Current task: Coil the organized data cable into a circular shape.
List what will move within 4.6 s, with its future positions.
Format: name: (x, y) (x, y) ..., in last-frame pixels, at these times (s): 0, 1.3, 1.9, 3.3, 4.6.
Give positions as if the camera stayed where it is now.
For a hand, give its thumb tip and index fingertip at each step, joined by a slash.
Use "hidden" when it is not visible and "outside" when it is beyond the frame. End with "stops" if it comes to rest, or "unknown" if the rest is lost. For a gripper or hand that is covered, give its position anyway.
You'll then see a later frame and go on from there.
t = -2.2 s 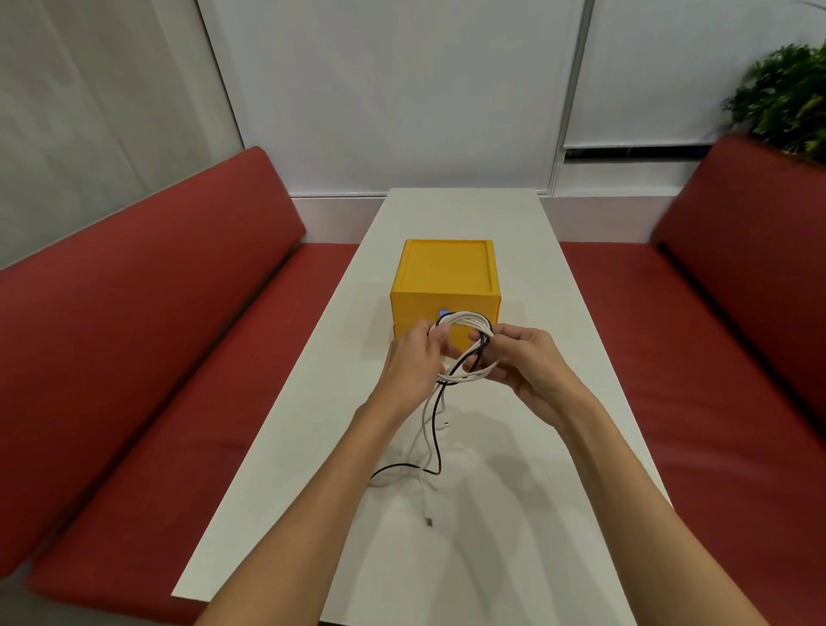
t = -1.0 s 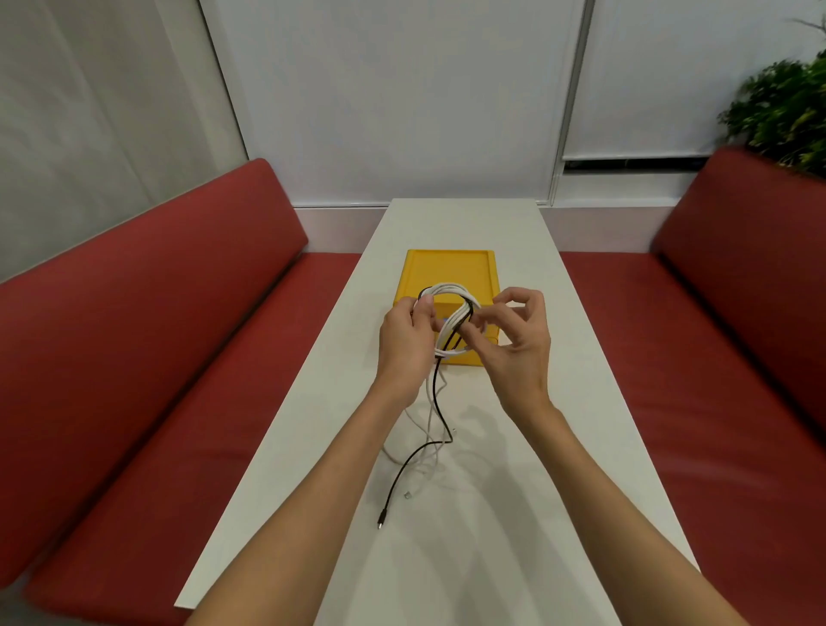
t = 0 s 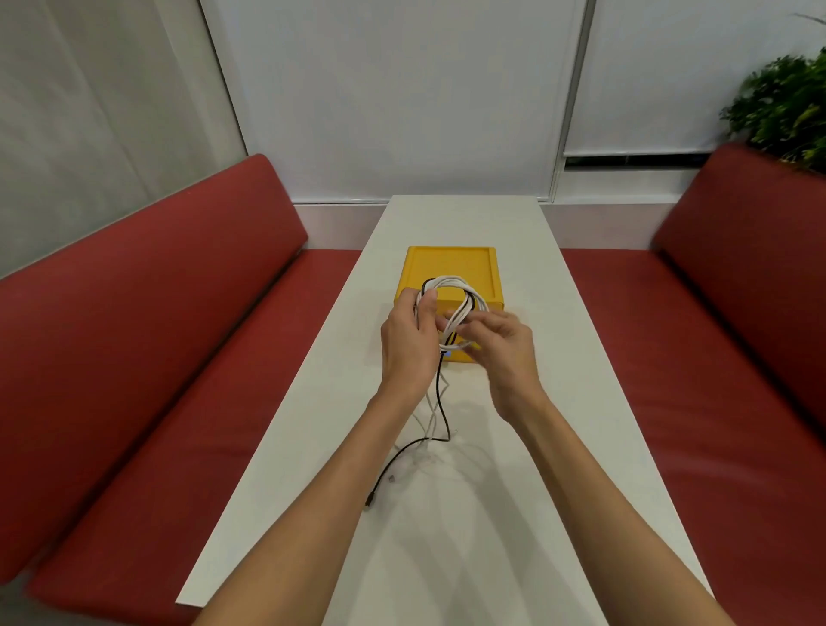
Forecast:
bundle of white and black data cables: (452, 316) (418, 294) (466, 310) (458, 342) (450, 323)
left hand: (431, 287)/(435, 315) (379, 256)/(389, 276) (429, 275)/(453, 286) (441, 307)/(460, 320) (419, 289)/(447, 326)
right hand: (455, 324)/(446, 325) (534, 347)/(529, 378) (489, 329)/(470, 331) (462, 306)/(462, 319) (453, 298)/(461, 309)

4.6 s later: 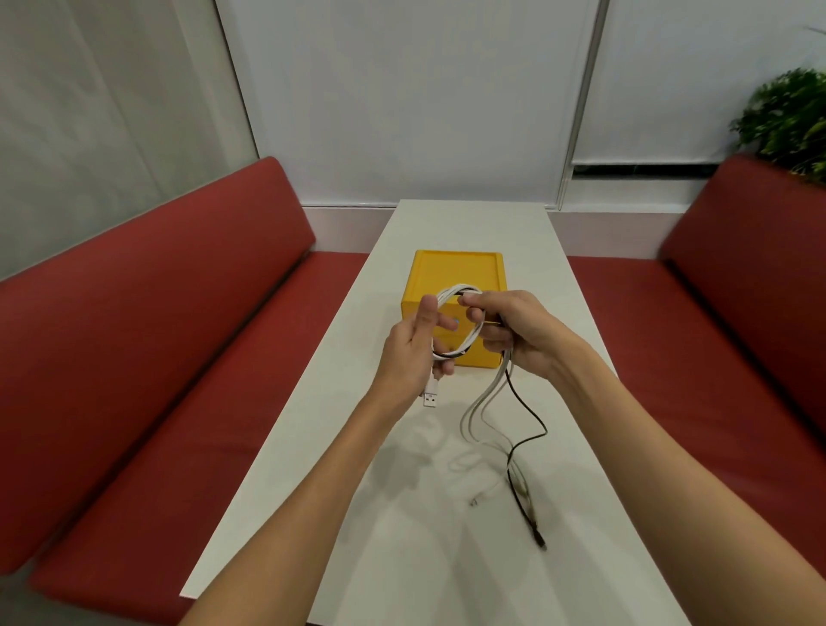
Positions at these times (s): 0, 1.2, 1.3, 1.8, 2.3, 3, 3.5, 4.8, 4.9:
bundle of white and black data cables: (457, 325) (452, 340) (459, 351) (450, 346) (454, 365) (475, 356) (468, 357) (452, 311) (454, 310)
left hand: (428, 291)/(454, 328) (431, 309)/(447, 330) (445, 302)/(459, 333) (447, 309)/(462, 331) (468, 327)/(467, 355) (473, 312)/(472, 342) (453, 321)/(456, 346) (424, 290)/(436, 306) (429, 284)/(442, 298)
right hand: (460, 301)/(468, 312) (467, 312)/(459, 329) (461, 316)/(461, 339) (486, 330)/(484, 331) (496, 312)/(490, 305) (486, 351)/(482, 347) (489, 342)/(494, 329) (548, 333)/(548, 366) (542, 342)/(525, 372)

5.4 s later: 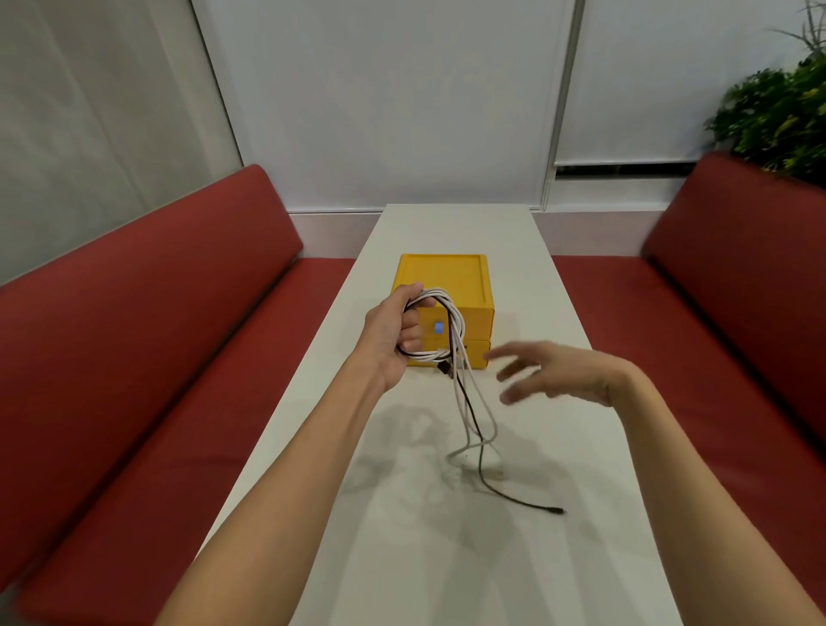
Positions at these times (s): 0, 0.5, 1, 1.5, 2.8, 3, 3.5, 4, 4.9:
bundle of white and black data cables: (436, 328) (442, 363) (427, 373) (454, 342) (444, 382) (445, 383) (444, 375) (458, 353) (440, 361)
left hand: (420, 288)/(430, 305) (441, 317)/(450, 337) (434, 331)/(443, 344) (424, 328)/(440, 336) (462, 338)/(461, 315) (456, 344)/(466, 348) (445, 333)/(460, 341) (440, 316)/(457, 316) (428, 327)/(422, 338)
right hand: (494, 399)/(480, 360) (468, 366)/(473, 373) (454, 373)/(444, 376) (479, 349)/(468, 348) (464, 373)/(452, 377) (469, 370)/(466, 366) (487, 360)/(478, 370) (488, 338)/(478, 323) (465, 359)/(467, 332)

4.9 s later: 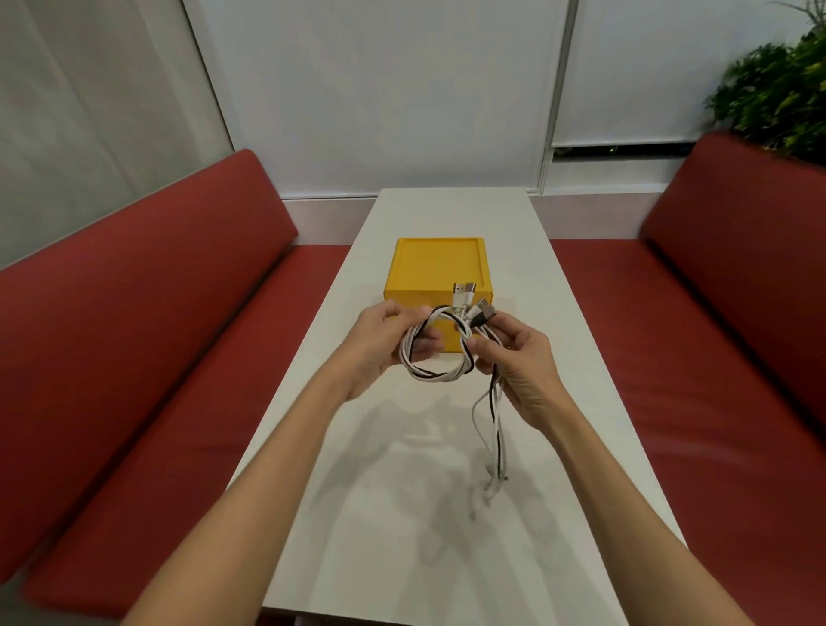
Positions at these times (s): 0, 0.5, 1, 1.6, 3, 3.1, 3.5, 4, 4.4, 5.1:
bundle of white and black data cables: (440, 343) (446, 343) (439, 353) (445, 360) (433, 373) (432, 373) (442, 372) (445, 378) (444, 382) (453, 395)
left hand: (428, 310)/(421, 321) (465, 319)/(466, 303) (450, 318)/(450, 317) (454, 327)/(454, 330) (429, 343)/(434, 343) (427, 343)/(431, 344) (440, 340)/(441, 343) (450, 350)/(456, 348) (440, 340)/(455, 349) (442, 367)/(463, 376)
right hand: (465, 341)/(467, 314) (480, 314)/(465, 304) (460, 338)/(450, 324) (468, 346)/(471, 324) (515, 340)/(497, 382) (515, 353)/(513, 426) (510, 360)/(498, 383) (472, 357)/(459, 353) (468, 360)/(461, 374) (475, 372)/(459, 369)

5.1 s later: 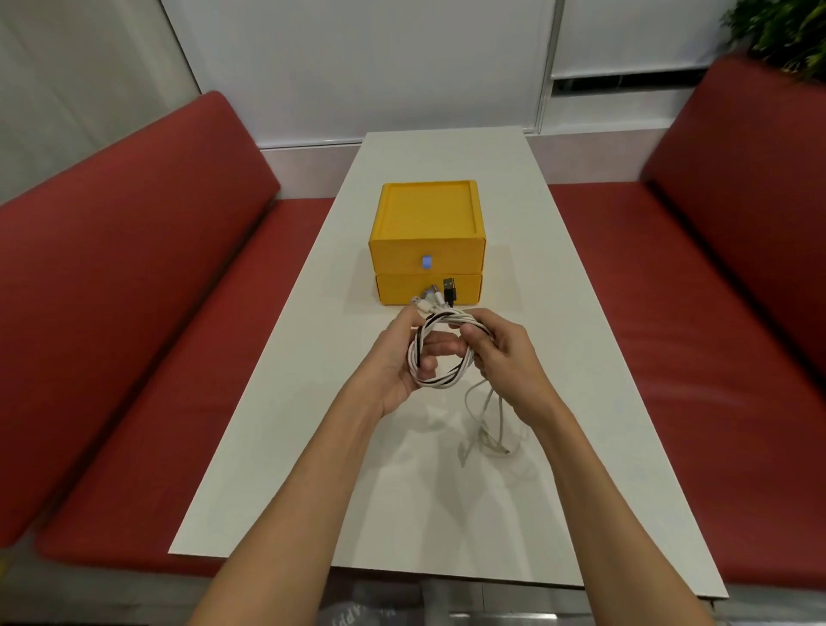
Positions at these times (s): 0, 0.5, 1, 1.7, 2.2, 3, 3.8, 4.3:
bundle of white and black data cables: (444, 348) (439, 355) (436, 357) (459, 367) (456, 365) (462, 353) (471, 341) (462, 336)
left hand: (431, 320)/(454, 328) (434, 317)/(454, 314) (429, 319)/(438, 325) (457, 339)/(450, 357) (454, 327)/(461, 342) (457, 310)/(457, 320) (454, 305)/(459, 314) (444, 300)/(451, 308)
right hand: (467, 324)/(449, 321) (459, 322)/(453, 332) (457, 324)/(446, 350) (466, 321)/(460, 322) (462, 321)/(468, 313) (488, 335)/(467, 343) (466, 335)/(463, 304) (483, 328)/(485, 324)

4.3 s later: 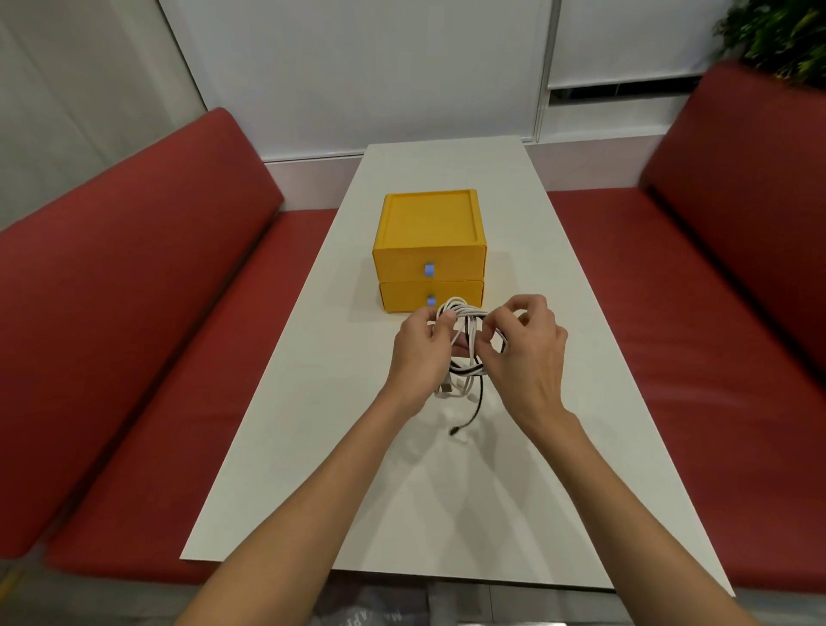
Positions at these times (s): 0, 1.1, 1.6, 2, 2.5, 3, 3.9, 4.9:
bundle of white and black data cables: (465, 341) (438, 332) (450, 379) (433, 386) (450, 379) (456, 366) (461, 376) (450, 381)
left hand: (446, 306)/(453, 313) (421, 301)/(426, 311) (444, 337)/(447, 338) (434, 345)/(441, 358) (448, 341)/(464, 338) (462, 333)/(471, 322) (459, 333)/(474, 312) (442, 336)/(440, 336)
right hand: (485, 332)/(487, 329) (501, 348)/(489, 362) (460, 348)/(463, 370) (467, 366)/(458, 354) (479, 351)/(463, 359) (477, 339)/(466, 348) (471, 345)/(459, 338) (468, 362)/(453, 370)

